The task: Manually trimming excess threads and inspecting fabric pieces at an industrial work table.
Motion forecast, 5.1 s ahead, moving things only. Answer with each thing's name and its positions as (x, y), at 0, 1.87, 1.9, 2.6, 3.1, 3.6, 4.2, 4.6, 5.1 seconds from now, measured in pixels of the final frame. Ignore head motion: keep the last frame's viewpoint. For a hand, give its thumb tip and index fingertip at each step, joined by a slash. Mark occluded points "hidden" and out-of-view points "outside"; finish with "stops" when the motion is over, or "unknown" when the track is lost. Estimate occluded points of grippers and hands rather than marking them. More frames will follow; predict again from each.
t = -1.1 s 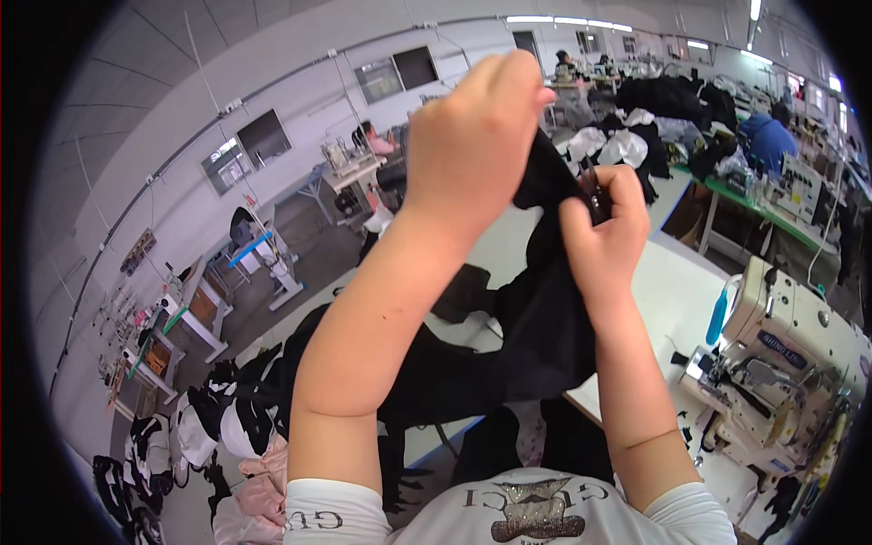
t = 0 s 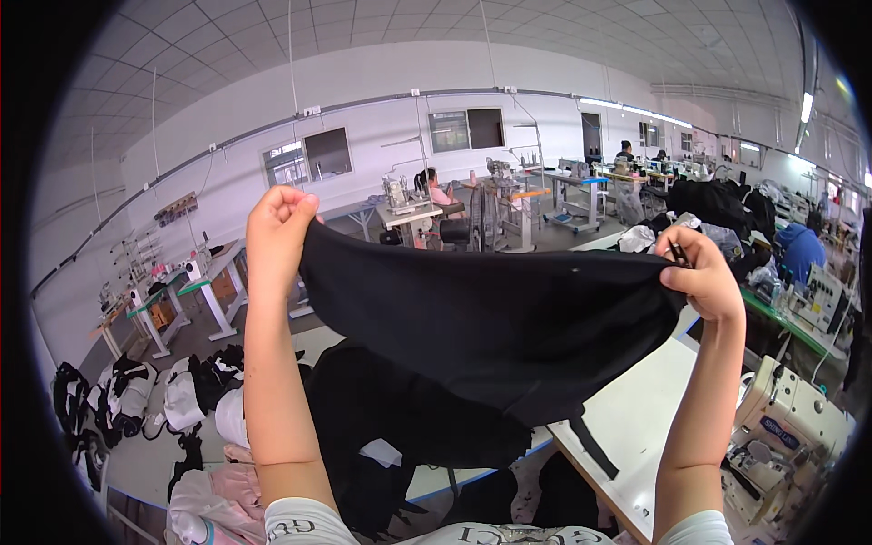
black fabric garment piece: (490, 320) (482, 396) (480, 397) (466, 387) (475, 395) (576, 400) (580, 431) (580, 435) (586, 447)
small thread snips: (679, 253) (542, 340) (541, 341) (583, 366) (606, 363) (539, 279) (640, 476) (645, 481) (669, 491)
left hand: (312, 197)/(308, 203) (450, 333)/(462, 357) (451, 338)/(461, 360) (374, 324)/(370, 327) (357, 340)/(356, 347) (564, 462)/(573, 448) (592, 464)/(608, 461) (594, 472)/(606, 465) (566, 449)/(569, 450)
right hand: (662, 277)/(663, 255) (528, 359)/(529, 352) (528, 362)/(529, 355) (573, 386)/(571, 380) (597, 377)/(593, 371) (536, 288)/(533, 283) (630, 471)/(621, 465) (632, 474)/(626, 471) (652, 491)/(649, 489)

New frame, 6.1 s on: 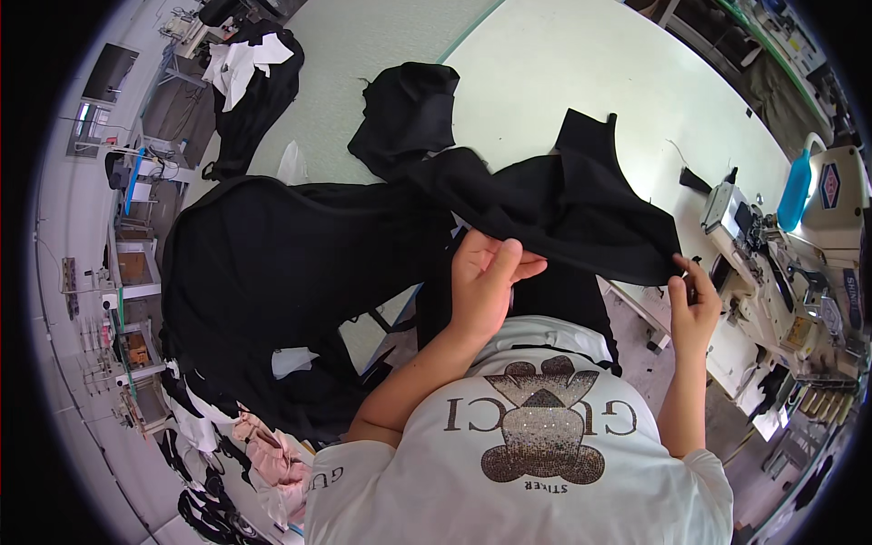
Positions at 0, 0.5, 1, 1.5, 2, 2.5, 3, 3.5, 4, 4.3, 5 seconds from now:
small thread snips: (691, 289) (602, 272) (585, 266) (574, 262) (574, 264) (577, 267) stops
left hand: (512, 240)/(517, 223) (542, 259)/(532, 221) (546, 263)/(531, 218) (548, 265)/(533, 220) (546, 266)/(531, 222) (547, 269)/(532, 224) (551, 273)/(537, 227) (541, 261)/(544, 241) (541, 263)/(545, 243) (544, 265)/(548, 243) (547, 268)/(550, 248)
right hand: (676, 278)/(677, 262) (603, 280)/(607, 260) (580, 276)/(589, 256) (571, 271)/(576, 255) (570, 273)/(577, 258) (572, 275)/(581, 263) (571, 276)/(579, 262) (570, 276)/(582, 261) (573, 277)/(582, 263) stops

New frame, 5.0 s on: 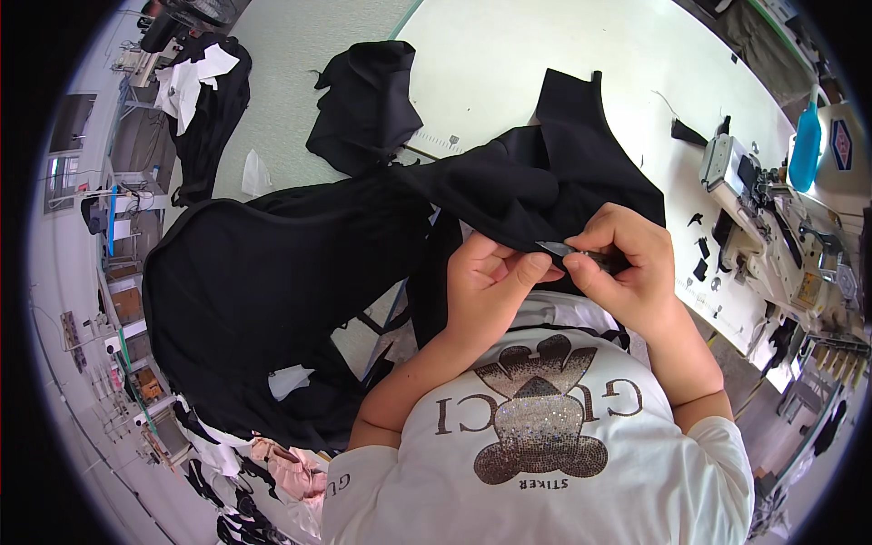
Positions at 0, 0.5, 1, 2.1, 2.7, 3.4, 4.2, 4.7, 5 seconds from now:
black fabric garment piece: (518, 177) (524, 177) (523, 177) (529, 181) (527, 184) (531, 183) stops
small thread snips: (572, 252) (570, 251) (569, 253) (568, 255) (593, 237) (568, 255) stops
left hand: (539, 251)/(540, 228) (530, 246)/(544, 231) (535, 255)/(550, 233) (545, 265)/(560, 246) (521, 238)/(547, 228) (526, 251)/(547, 238) (537, 256)/(555, 244) stops
right hand: (570, 261)/(582, 248) (568, 262)/(579, 242) (567, 264)/(578, 245) (564, 266)/(577, 250) (596, 246)/(593, 233) (561, 265)/(572, 248) stops

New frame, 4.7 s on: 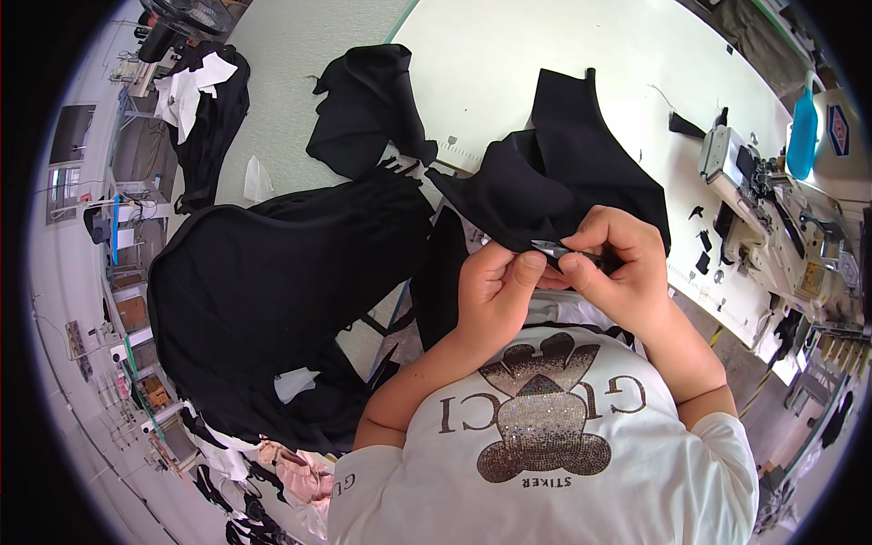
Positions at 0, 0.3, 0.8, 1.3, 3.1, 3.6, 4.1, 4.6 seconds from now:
small thread snips: (567, 252) (568, 254) (565, 252) (569, 249) (566, 256) (566, 256) (566, 256) (603, 211)
right hand: (562, 263)/(573, 249) (562, 265)/(574, 248) (561, 260)/(573, 249) (563, 255)/(573, 253) (559, 267)/(574, 253) (559, 270)/(573, 251) (559, 269)/(574, 251) (609, 219)/(608, 224)

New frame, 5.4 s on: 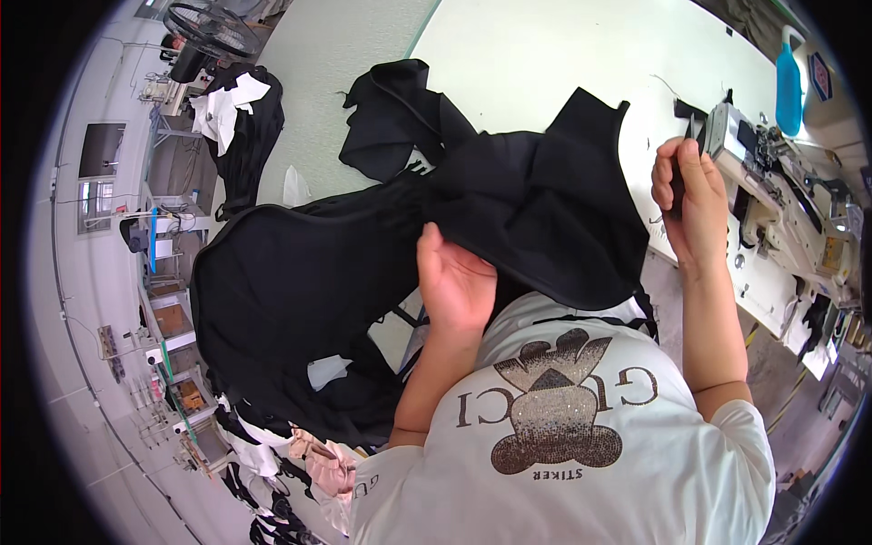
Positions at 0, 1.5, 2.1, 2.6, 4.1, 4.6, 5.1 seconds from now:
black fabric garment piece: (525, 198) (378, 176) (372, 176) (385, 174) (375, 189) (382, 201) (389, 193)
small thread snips: (685, 153) (467, 234) (518, 260) (566, 274) (579, 224) (535, 243) (557, 244)
left hand: (429, 226)/(458, 194) (252, 290)/(250, 254) (368, 213)/(408, 184) (440, 183)/(448, 174) (478, 237)/(450, 193) (489, 255)/(457, 217) (500, 262)/(480, 215)
right hand: (689, 139)/(663, 153) (461, 248)/(457, 226) (512, 236)/(479, 218) (550, 234)/(524, 232) (566, 232)/(554, 191) (524, 265)/(533, 225) (541, 269)/(545, 227)

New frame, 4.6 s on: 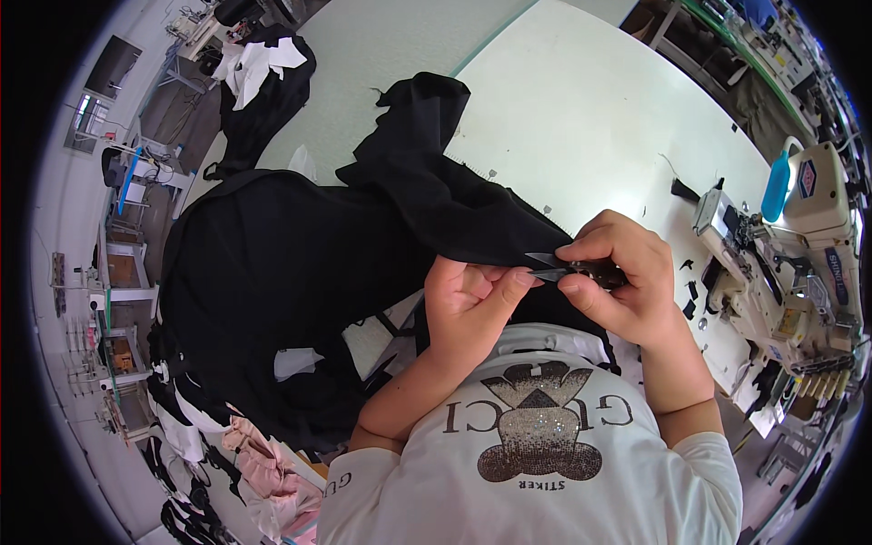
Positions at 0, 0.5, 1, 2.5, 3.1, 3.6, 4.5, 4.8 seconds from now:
black fabric garment piece: (443, 198) (445, 194) (456, 196) (467, 196) stops
small thread snips: (572, 268) (590, 272) (580, 278) (581, 281) (586, 279) stops
left hand: (528, 271)/(511, 231) (533, 280)/(520, 236) (537, 285)/(522, 235) (547, 287)/(532, 239) (553, 285)/(539, 247) (556, 288)/(543, 258) (549, 274)/(552, 261) (547, 274)/(546, 265)
right hand: (559, 284)/(573, 253) (573, 291)/(583, 257) (567, 295)/(577, 264) (571, 291)/(583, 271) (574, 293)/(586, 271) (574, 291)/(590, 271) stops

